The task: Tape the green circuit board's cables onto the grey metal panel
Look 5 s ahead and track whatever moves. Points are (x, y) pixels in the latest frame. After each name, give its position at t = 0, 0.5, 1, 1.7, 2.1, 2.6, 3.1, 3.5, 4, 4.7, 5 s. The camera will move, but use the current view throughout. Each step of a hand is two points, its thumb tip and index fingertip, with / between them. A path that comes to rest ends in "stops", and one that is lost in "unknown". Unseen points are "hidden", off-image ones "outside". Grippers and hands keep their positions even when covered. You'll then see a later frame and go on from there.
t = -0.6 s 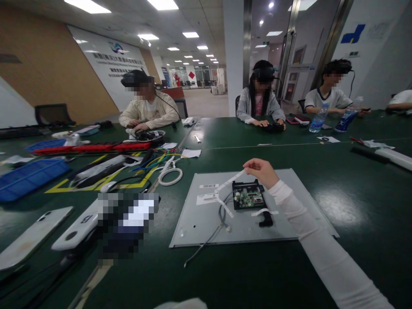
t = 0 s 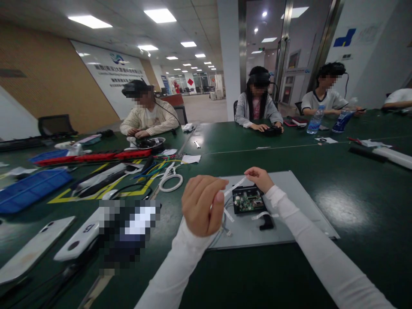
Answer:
left hand: (211, 203)/(218, 196) (220, 197)/(225, 191) (225, 201)/(229, 196) stops
right hand: (247, 176)/(246, 175) (243, 177)/(244, 176) (245, 180)/(245, 179) (246, 180)/(244, 179) (247, 181)/(243, 182) (245, 183)/(240, 184) (244, 185)/(238, 186) (244, 184)/(238, 185) stops

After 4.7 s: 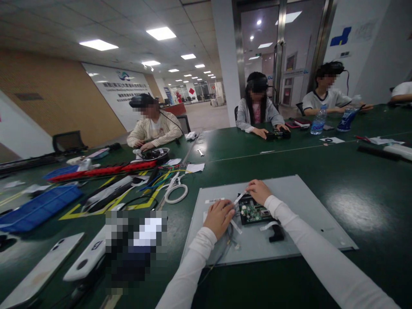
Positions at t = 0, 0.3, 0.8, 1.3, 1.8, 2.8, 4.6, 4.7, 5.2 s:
white tape strip: (236, 227) (236, 227) (236, 227) (236, 227) (236, 227) (236, 227) (232, 222) (232, 223) (231, 217)
left hand: (233, 212)/(236, 206) (233, 212)/(236, 206) (235, 213)/(238, 205) (233, 211)/(237, 206) (232, 210)/(235, 207) (233, 211)/(236, 205) (222, 212)/(220, 202) (221, 211)/(219, 201) (250, 230)/(260, 227)
right hand: (251, 191)/(246, 192) (251, 191)/(246, 190) (253, 191)/(244, 191) (252, 191)/(245, 192) (253, 190)/(245, 188) (252, 191)/(245, 192) (250, 244)/(247, 239) (252, 244)/(250, 241) (286, 215)/(290, 218)

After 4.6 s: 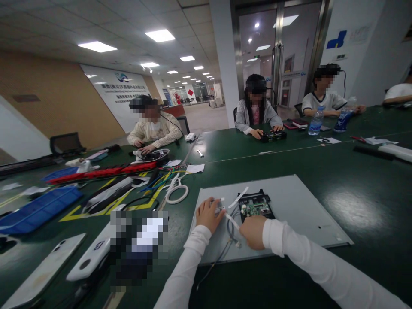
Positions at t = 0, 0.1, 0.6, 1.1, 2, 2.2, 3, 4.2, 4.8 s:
left hand: (223, 211)/(220, 201) (221, 210)/(220, 201) (250, 228)/(260, 224) (262, 242)/(271, 238) (265, 242)/(272, 237) (264, 241)/(272, 236) (266, 241)/(274, 235) (266, 263)/(271, 233) (264, 265)/(269, 236)
right hand: (250, 241)/(247, 237) (252, 241)/(250, 239) (284, 212)/(289, 216) (290, 226)/(280, 226) (290, 227)/(280, 226) (290, 227)/(280, 226) (290, 227)/(282, 228) (289, 202)/(283, 197) (266, 182)/(269, 178)

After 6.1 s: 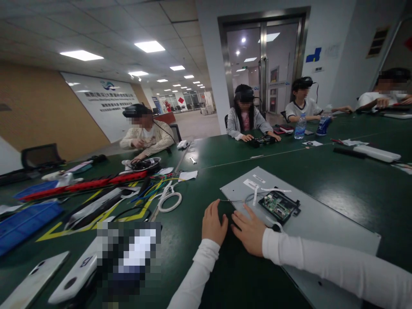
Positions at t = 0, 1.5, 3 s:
grey metal panel: (296, 225) (357, 183) (360, 180)
green circuit board in black frame with cables: (279, 205) (343, 171) hidden
white tape strip: (268, 190) (326, 160) (324, 154)
white tape strip: (256, 196) (317, 161) (318, 161)
right hand: (240, 238)/(232, 225) (309, 174)/(306, 169) unknown

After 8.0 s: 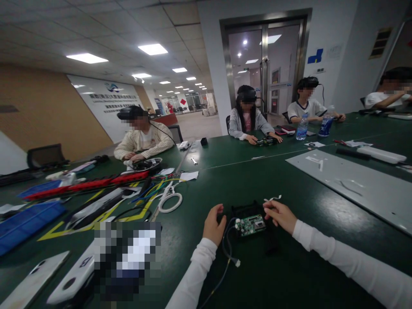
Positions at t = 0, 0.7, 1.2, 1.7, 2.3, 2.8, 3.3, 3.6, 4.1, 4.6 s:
white tape strip: (273, 199) (270, 199) (270, 199) (270, 199) (270, 199) (252, 216) (246, 234) (246, 237) (233, 227) (190, 223)
left hand: (224, 216)/(224, 206) (224, 217)/(223, 206) (223, 217)/(223, 206) (224, 217)/(224, 206) (224, 217)/(223, 206) (226, 216)/(228, 207) (241, 229)/(245, 224) (244, 232)/(245, 223) (229, 218)/(227, 215) (192, 216)/(189, 214)
right hand: (265, 210)/(264, 207) (268, 213)/(264, 203) (271, 214)/(262, 205) (270, 216)/(262, 198) (270, 217)/(262, 198) (266, 241)/(250, 231) (267, 266)/(247, 259) (267, 270)/(247, 263) (266, 266)/(247, 258) (266, 265)/(248, 257)

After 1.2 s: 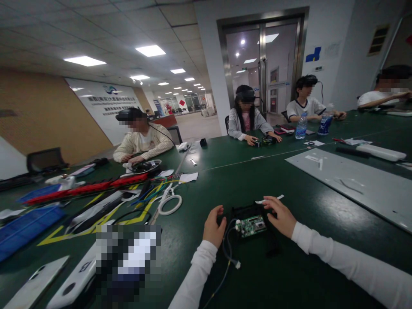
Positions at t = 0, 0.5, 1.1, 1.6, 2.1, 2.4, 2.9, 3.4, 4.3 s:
white tape strip: (270, 199) (270, 199) (270, 199) (252, 217) (246, 236) (246, 239) (233, 229) (190, 225) hidden
left hand: (224, 218)/(223, 207) (224, 218)/(224, 207) (224, 218)/(223, 207) (226, 218)/(228, 208) (241, 231)/(245, 226) (244, 234)/(245, 225) (228, 220)/(227, 217) (192, 218)/(189, 216) (198, 217)/(198, 210)
right hand: (271, 215)/(262, 205) (270, 217)/(262, 199) (270, 217)/(262, 199) (267, 242)/(250, 232) (267, 269)/(248, 262) (268, 272)/(248, 266) (267, 268)/(247, 261) (267, 267)/(249, 259) (265, 263)/(247, 254)

